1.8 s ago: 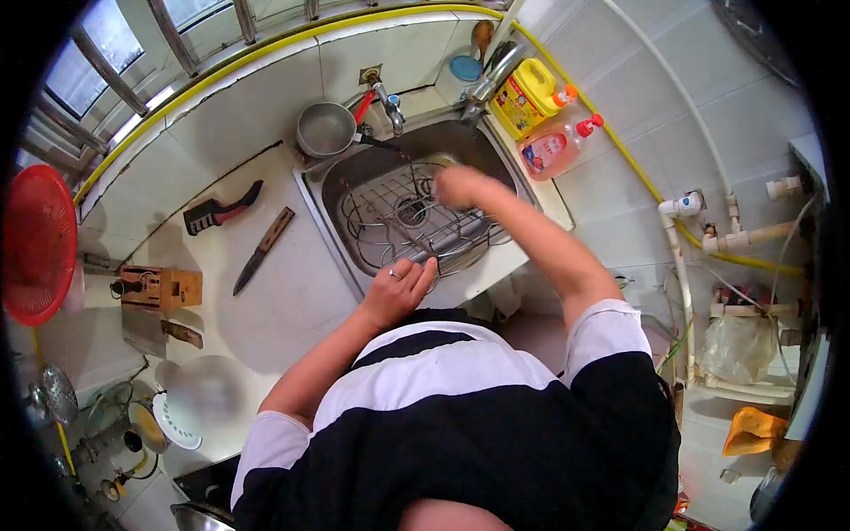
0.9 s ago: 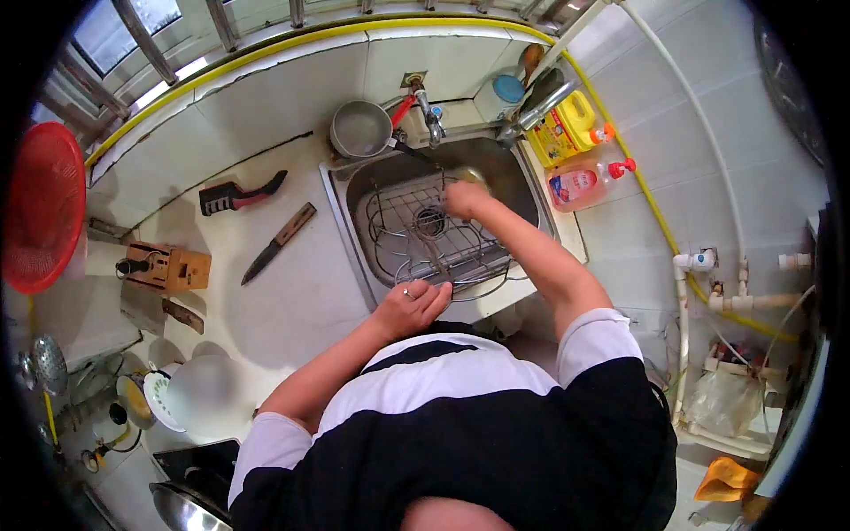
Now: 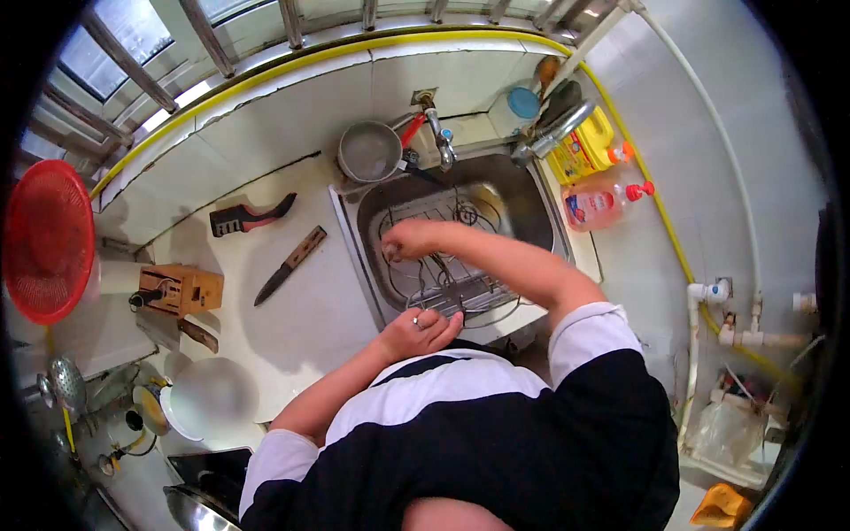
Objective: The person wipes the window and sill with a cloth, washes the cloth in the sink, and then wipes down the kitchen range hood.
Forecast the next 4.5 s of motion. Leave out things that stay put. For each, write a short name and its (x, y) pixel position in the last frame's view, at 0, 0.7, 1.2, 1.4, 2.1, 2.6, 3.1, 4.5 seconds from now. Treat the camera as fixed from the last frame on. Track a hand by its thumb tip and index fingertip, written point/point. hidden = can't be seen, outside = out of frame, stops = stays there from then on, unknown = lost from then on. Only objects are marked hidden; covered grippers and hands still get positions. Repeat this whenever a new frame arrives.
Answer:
metal wire dish rack: (449, 263) (463, 298) (436, 312) (354, 309) (250, 296) (295, 295) (318, 270) (313, 255)
gray cleaning cloth: (393, 251) (595, 245) (554, 307) (512, 324) (389, 362) (421, 375) (428, 373) (411, 369)
black and red knife sharpener: (250, 218) (250, 218) (250, 218) (250, 218) (250, 218) (250, 218) (246, 221) (130, 110)
left hand: (443, 325)/(459, 316) (446, 298)/(462, 295) (345, 335)/(360, 354) (185, 358)/(168, 382) (130, 222)/(107, 209) (170, 210)/(187, 170) (265, 229)/(265, 220) (146, 118)/(146, 112)
right hand: (395, 260)/(388, 253) (605, 222)/(605, 216) (554, 293)/(557, 243) (494, 313)/(494, 248) (373, 327)/(369, 321) (402, 353)/(398, 345) (415, 354)/(415, 347) (413, 353)/(402, 351)

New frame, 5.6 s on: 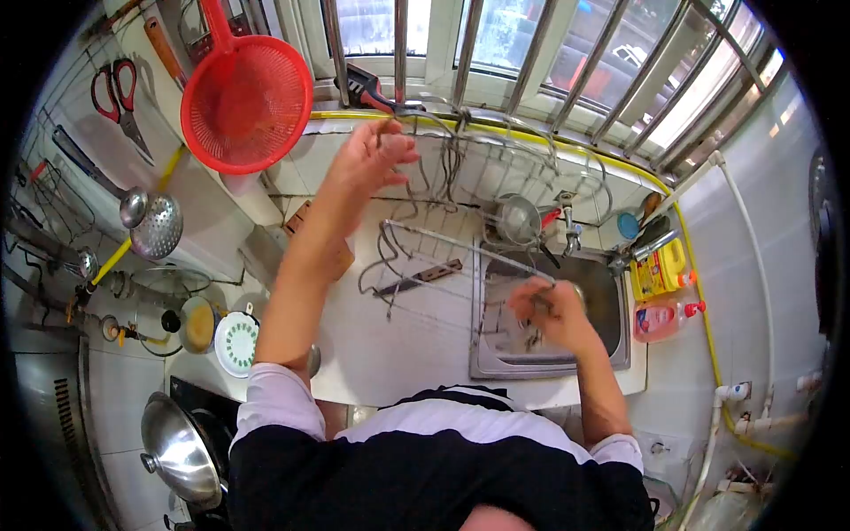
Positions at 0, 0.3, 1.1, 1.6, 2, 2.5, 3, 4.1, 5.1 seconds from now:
metal wire dish rack: (471, 199) (448, 166) (417, 155) (411, 163) stops
gray cleaning cloth: (529, 319) (494, 269) (466, 237) (462, 244) (465, 253) (470, 258) (566, 380) (634, 399) (609, 407)
wooden knife block: (321, 239) (321, 239) (321, 239) (321, 239) (317, 237) (317, 259) (534, 315) (673, 369) (659, 370)
left hand: (397, 130)/(400, 128) (360, 96)/(362, 99) (341, 119)/(339, 118) (319, 218)/(265, 193) (330, 239)/(281, 206) (325, 267)/(265, 229) (523, 342)/(528, 259) (676, 384)/(691, 343) (470, 313)/(472, 292)
right hand: (521, 308)/(514, 303) (485, 240)/(479, 234) (457, 208)/(456, 204) (454, 212)/(453, 204) (460, 212)/(460, 200) (467, 212)/(473, 191) (552, 344)/(550, 335) (646, 381)/(666, 381) (628, 392)/(637, 394)

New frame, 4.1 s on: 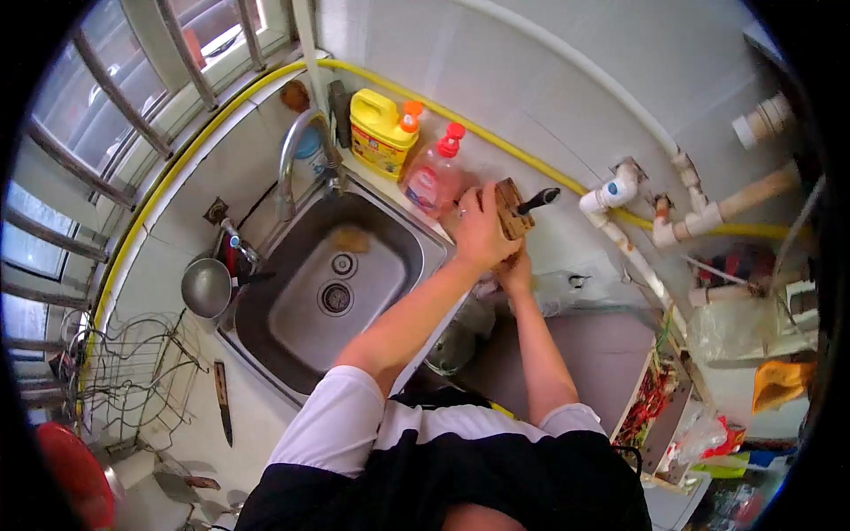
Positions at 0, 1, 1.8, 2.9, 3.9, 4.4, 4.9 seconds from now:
gray cleaning cloth: (489, 285) (478, 301) (254, 427) (355, 359) (314, 299) (314, 302) (317, 292)
knife with wooden handle: (223, 401) (223, 401) (239, 400) (60, 318) (73, 328) (78, 332) (78, 332)
left hand: (517, 239)/(489, 182) (260, 401)/(241, 389) (213, 432)/(207, 432) (55, 341)/(54, 331) (48, 346)/(40, 323) (221, 324)/(203, 329) (214, 334)/(201, 335)
right hand: (484, 256)/(511, 227) (479, 275)/(494, 263) (259, 445)/(233, 424) (343, 349)/(338, 335) (309, 282)/(309, 269) (321, 288)/(312, 279) (315, 279)/(315, 266)

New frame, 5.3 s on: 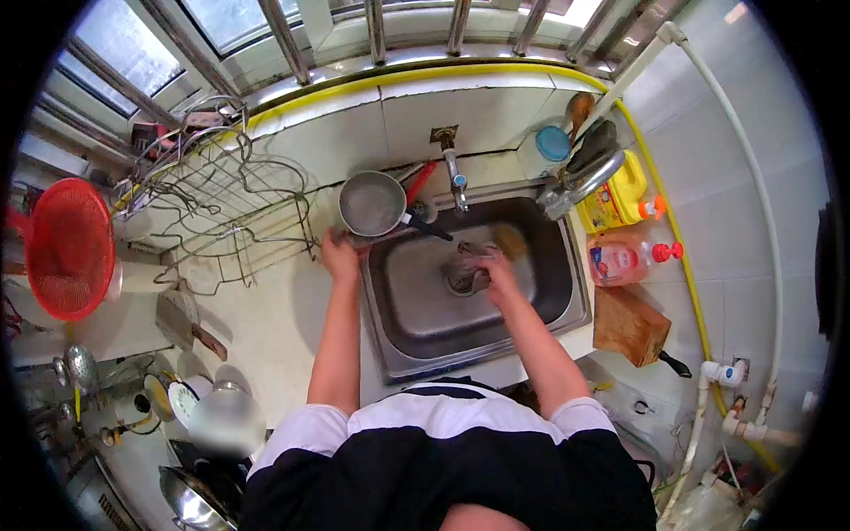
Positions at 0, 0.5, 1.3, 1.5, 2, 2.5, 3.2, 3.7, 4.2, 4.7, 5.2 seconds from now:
gray cleaning cloth: (467, 267) (493, 270) (362, 188) (313, 207) (342, 198) (316, 200) (366, 144) (350, 157) (398, 156) (407, 131) (329, 280)
small metal pot with bunched utensils: (372, 204) (361, 276) (271, 362) (264, 370) stops
left hand: (340, 241)/(327, 226) (330, 308)/(323, 287) (278, 389)/(266, 378) (281, 401)/(275, 401) (375, 274)/(363, 243) (360, 277)/(336, 246) (365, 228)/(349, 200) (357, 161)/(340, 162) (398, 158)/(394, 157) (373, 193)/(371, 181) (341, 284)/(330, 274)
right hand: (474, 260)/(477, 247) (496, 273)/(498, 255) (364, 211)/(359, 190) (331, 226)/(316, 209) (355, 228)/(342, 214) (328, 217)/(317, 203) (367, 164)/(361, 147) (353, 172)/(355, 164) (392, 164)/(392, 160) (401, 149)/(402, 135) (348, 287)/(335, 275)

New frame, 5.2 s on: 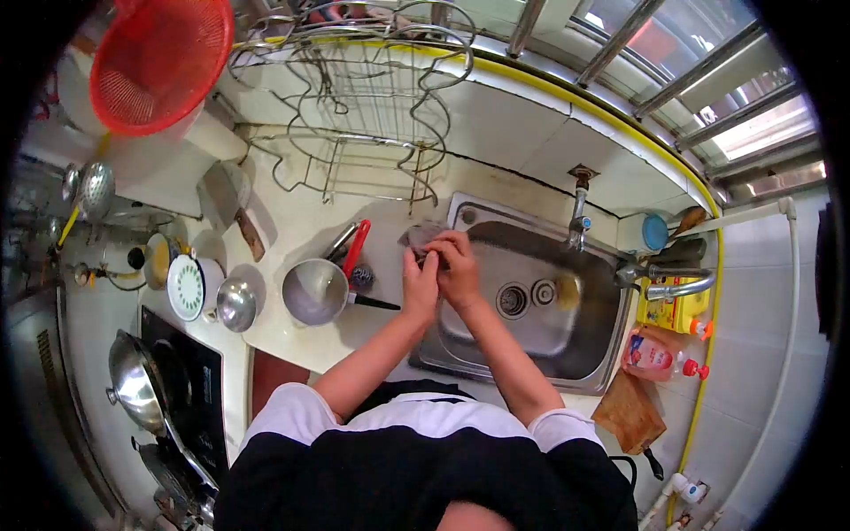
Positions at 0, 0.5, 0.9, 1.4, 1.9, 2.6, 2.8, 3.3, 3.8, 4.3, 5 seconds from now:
gray cleaning cloth: (422, 242) (385, 228) (386, 198) (440, 243) (456, 215) (490, 215) (482, 214) (536, 235) (544, 235) (468, 228) (498, 383)
left hand: (433, 252)/(422, 236) (365, 234)/(355, 219) (400, 209)/(382, 189) (437, 252)/(443, 236) (453, 234)/(459, 214) (492, 226)/(496, 214) (489, 227)/(490, 216) (531, 246)/(536, 237) (538, 248)/(553, 239) (456, 251)/(466, 236) (481, 387)/(506, 389)
right hand: (437, 259)/(433, 241) (453, 301)/(449, 276) (482, 331)/(480, 313) (502, 343)/(497, 333) (514, 352)/(510, 341) (529, 367)/(526, 357) (532, 361)/(529, 350) (539, 353)/(537, 343) (540, 349)/(538, 337) (541, 307)/(537, 294) (574, 291)/(578, 274)

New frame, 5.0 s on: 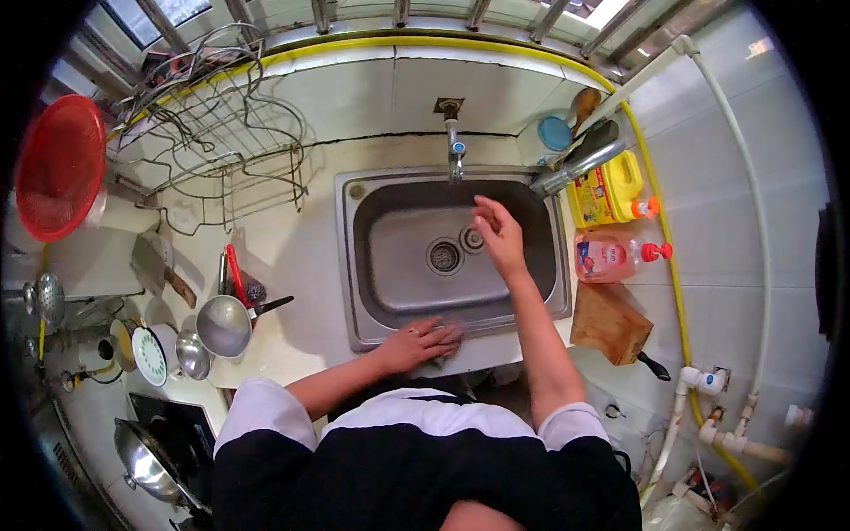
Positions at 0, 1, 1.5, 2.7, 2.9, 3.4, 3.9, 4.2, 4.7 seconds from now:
gray cleaning cloth: (445, 340) (445, 214) (430, 226) (436, 226) (442, 215) (431, 224) (441, 217) (437, 213) (437, 245)
left hand: (430, 350)/(456, 343) (437, 204)/(432, 203) (422, 203)/(434, 205) (435, 216)/(431, 215) (439, 210)/(431, 203) (431, 228)/(428, 215) (434, 222)/(433, 217) (416, 216)/(416, 211) (430, 209)/(432, 217)
right hand: (477, 219)/(475, 202) (456, 216)/(460, 210) (436, 207)/(429, 207) (440, 207)/(432, 214) (455, 209)/(457, 217) (439, 205)/(447, 211) (461, 192)/(460, 198) (471, 198)/(472, 205) (434, 210)/(424, 212)

